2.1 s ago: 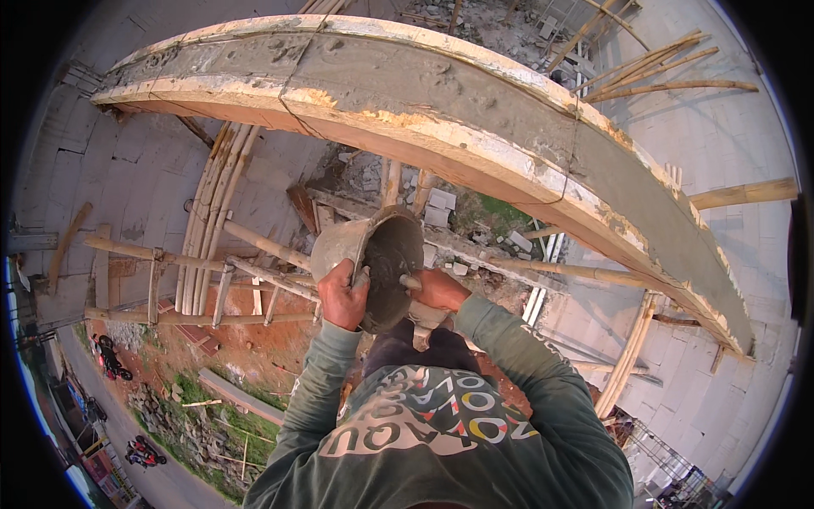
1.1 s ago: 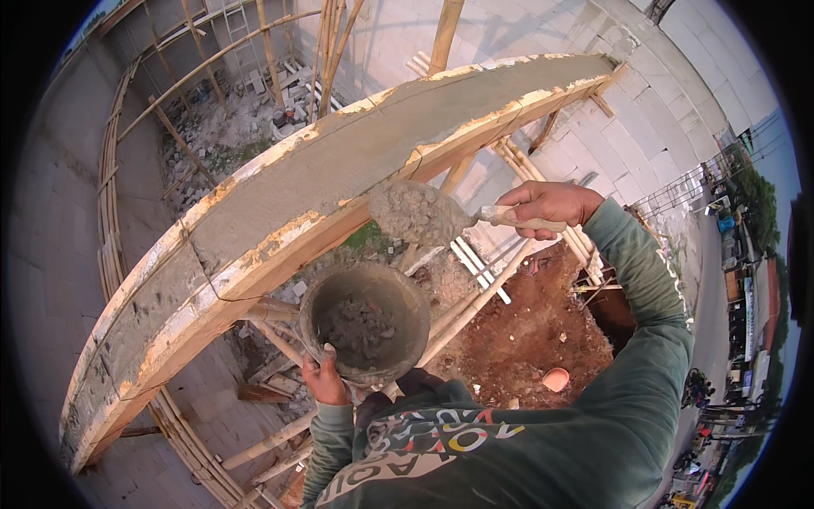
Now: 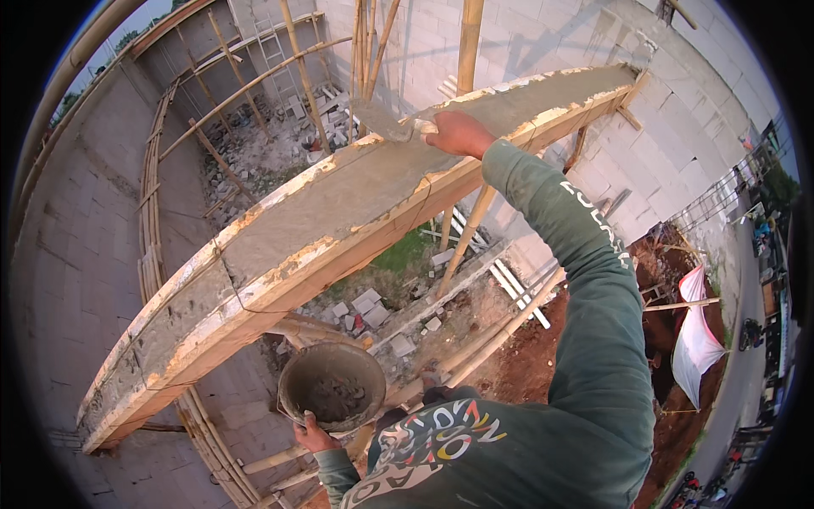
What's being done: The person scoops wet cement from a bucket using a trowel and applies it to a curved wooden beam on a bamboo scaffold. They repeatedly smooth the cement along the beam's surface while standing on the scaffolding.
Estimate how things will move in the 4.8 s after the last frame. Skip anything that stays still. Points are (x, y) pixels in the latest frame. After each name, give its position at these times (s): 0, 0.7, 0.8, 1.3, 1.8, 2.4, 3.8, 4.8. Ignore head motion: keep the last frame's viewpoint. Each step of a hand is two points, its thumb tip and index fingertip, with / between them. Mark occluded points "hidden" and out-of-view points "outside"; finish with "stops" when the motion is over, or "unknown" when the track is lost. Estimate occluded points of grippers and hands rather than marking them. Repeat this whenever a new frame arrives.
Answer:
cement-coated bucket: (332, 388) (319, 414) (320, 414) (326, 408) (330, 409) (333, 407) (295, 396) (304, 379)
round trowel with wooden handle: (407, 127) (472, 142) (481, 149) (455, 119) (483, 114) (545, 110) (326, 324) (325, 337)
left hand: (308, 414)/(300, 406) (301, 440)/(292, 433) (301, 440)/(293, 434) (304, 432)/(297, 428) (308, 434)/(301, 429) (311, 434)/(305, 431) (277, 414)/(276, 408) (271, 398)/(268, 389)
right hand: (428, 139)/(438, 129) (500, 156)/(499, 150) (515, 163)/(510, 153) (476, 127)/(477, 137) (511, 121)/(512, 115) (563, 112)/(563, 114) (378, 319)/(362, 308) (369, 333)/(357, 313)

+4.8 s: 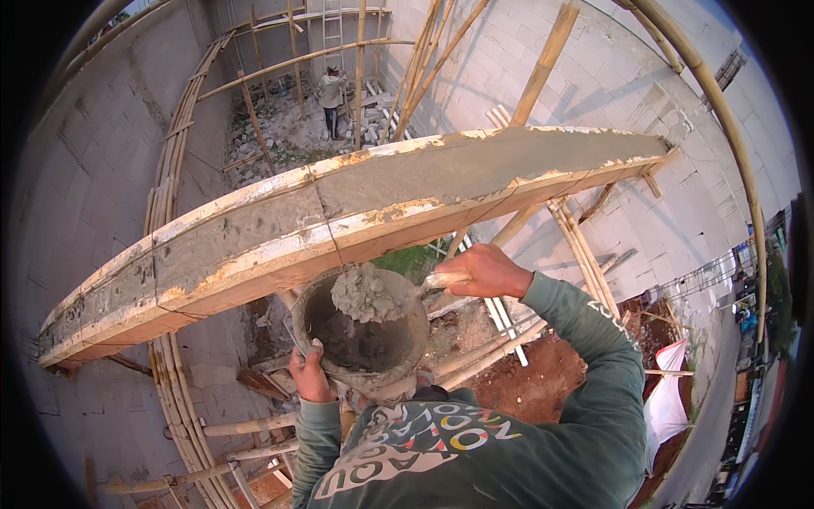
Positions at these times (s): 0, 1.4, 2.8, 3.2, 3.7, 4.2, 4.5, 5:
cement-coated bucket: (360, 331) (314, 370) (336, 364) (339, 365) (338, 369) (330, 366) (327, 364) (323, 373)
round trowel with wooden handle: (404, 289) (401, 177) (406, 185) (469, 155) (386, 160) (517, 175) (378, 205) (483, 173)
left hand: (317, 344)/(314, 335) (287, 389)/(281, 378) (313, 379)/(309, 370) (316, 379)/(314, 372) (315, 385)/(309, 373) (309, 378)/(306, 370) (306, 376)/(303, 366) (305, 388)/(302, 383)
right hand: (453, 292)/(442, 273) (438, 176)/(437, 169) (442, 208)/(444, 200) (491, 159)/(492, 157) (413, 179)/(409, 164) (526, 179)/(533, 181) (415, 225)/(412, 210) (498, 184)/(501, 179)

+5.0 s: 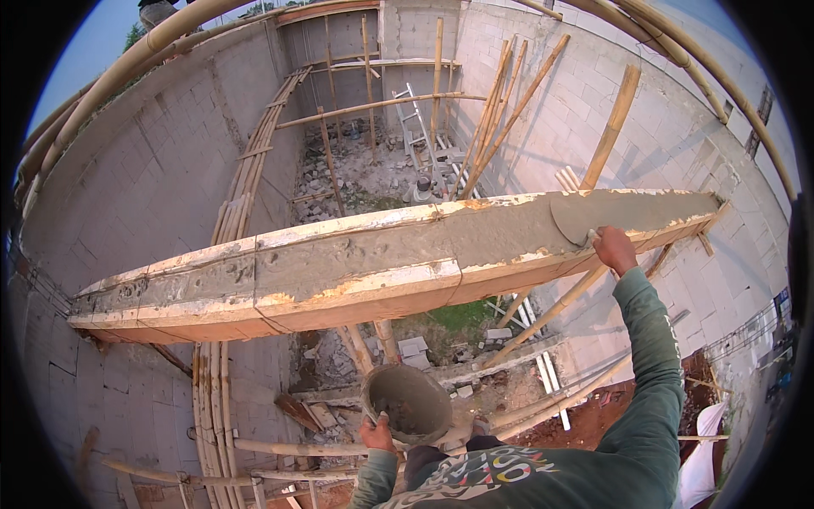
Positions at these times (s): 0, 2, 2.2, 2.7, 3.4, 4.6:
cement-coated bucket: (406, 405) (387, 402) (383, 408) (377, 389) (376, 381) (363, 400)
round trowel with wooden handle: (581, 229) (392, 394) (390, 381) (391, 411) (414, 235) (485, 255)
left hand: (384, 417)/(381, 412) (369, 402)/(360, 398) (358, 407)/(349, 407) (343, 403)/(338, 392) (340, 406)/(334, 397) (336, 422)/(331, 414)
right hand: (593, 239)/(595, 235) (431, 399)/(412, 384) (425, 397)/(408, 380) (424, 416)/(412, 411) (456, 240)/(444, 233) (503, 285)/(489, 274)

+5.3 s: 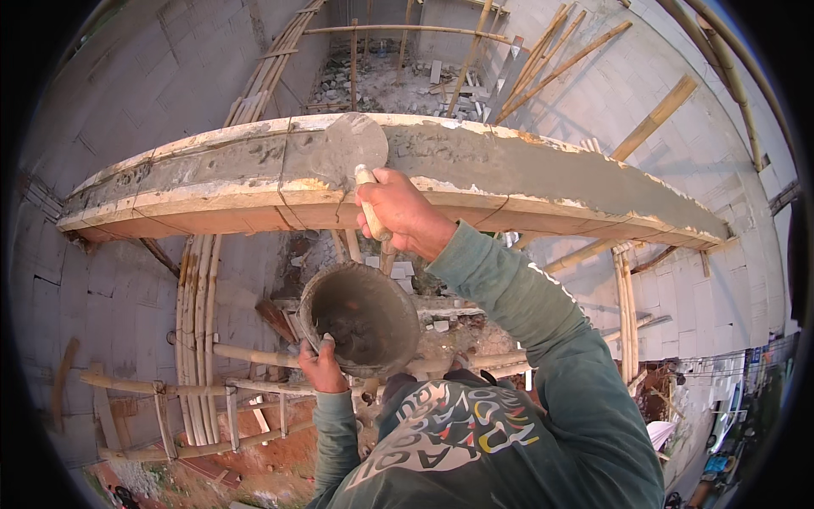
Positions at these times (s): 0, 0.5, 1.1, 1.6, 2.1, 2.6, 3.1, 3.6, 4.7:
cement-coated bucket: (360, 319) (348, 323) (356, 321) (366, 313) (368, 309) (382, 298) (402, 286) (432, 289) (408, 306)
round trowel with wooden handle: (361, 165) (459, 146) (343, 175) (506, 165) (531, 166) (392, 264) (406, 318) (578, 167) (566, 181)
left hand: (328, 340)/(324, 328) (320, 339)/(317, 330) (328, 335)/(325, 325) (333, 326)/(332, 315) (331, 325)/(328, 311) (351, 310)/(348, 303) (363, 306)/(362, 304) (379, 312)/(372, 297) (369, 315)/(364, 297)
right hand: (364, 189)/(364, 189) (471, 153)/(465, 158) (371, 206)/(371, 185) (520, 184)/(527, 199) (549, 187)/(553, 190) (427, 292)/(418, 270) (438, 332)/(423, 330) (609, 200)/(600, 174) (583, 197)/(584, 201)

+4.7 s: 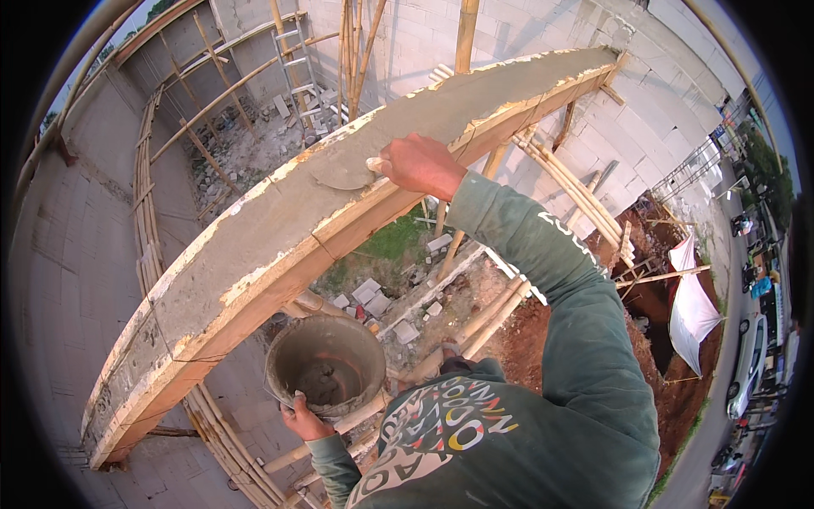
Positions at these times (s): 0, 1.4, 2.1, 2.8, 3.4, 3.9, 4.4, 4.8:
cement-coated bucket: (326, 366) (274, 405) (250, 424) (251, 436) (269, 454) (302, 467) (294, 456) (297, 449)
round trowel with wooden handle: (360, 168) (267, 381) (271, 386) (283, 434) (172, 316) (182, 297) (176, 292) (206, 278)
left hand: (299, 396)/(289, 384) (257, 427)/(256, 429) (245, 445)/(251, 453) (241, 460)/(238, 459) (272, 482)/(264, 479) (300, 489)/(292, 488) (292, 479)/(283, 477) (295, 473)/(285, 470)
right hand: (386, 168)/(396, 167) (321, 386)/(295, 378) (301, 384)/(285, 373) (302, 419)/(299, 421) (204, 315)/(194, 298) (223, 302)/(199, 287) (219, 297)/(213, 282) (226, 267)/(238, 258)

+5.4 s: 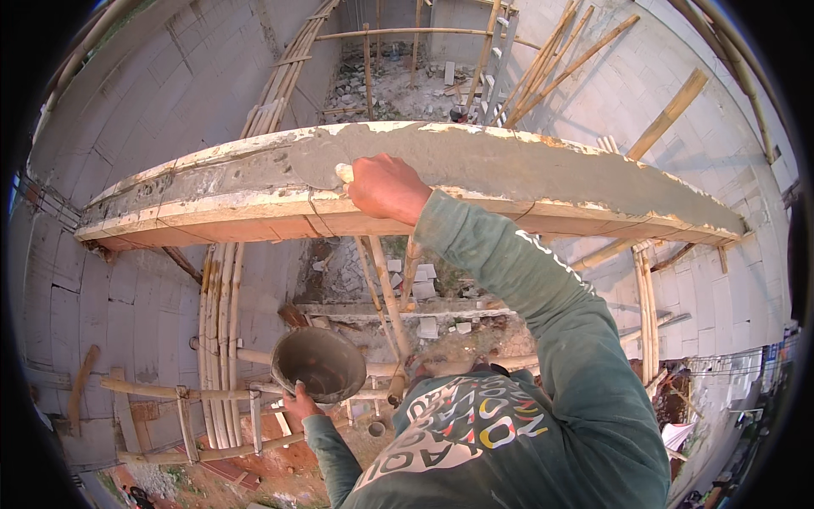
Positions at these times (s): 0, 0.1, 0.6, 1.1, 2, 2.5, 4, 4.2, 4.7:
cement-coated bucket: (319, 365) (321, 365) (327, 370) (324, 385) (331, 459) (435, 482) hidden hidden hidden
round trowel with wooden handle: (333, 167) (319, 169) (574, 188) (610, 192) (382, 295) (349, 364) (174, 195) stops
left hand: (300, 382)/(290, 375) (301, 381)/(291, 374) (306, 378)/(300, 375) (308, 399)/(300, 398) (338, 481)/(339, 482) (452, 494)/(457, 496) (401, 466)/(402, 471) (421, 459)/(423, 466) (380, 449)/(377, 451)
right hand: (358, 189)/(365, 190) (349, 191)/(349, 191) (593, 206)/(598, 201) (604, 217)/(587, 214) (410, 312)/(406, 309) (374, 365)/(375, 362) (209, 204)/(210, 184) stops

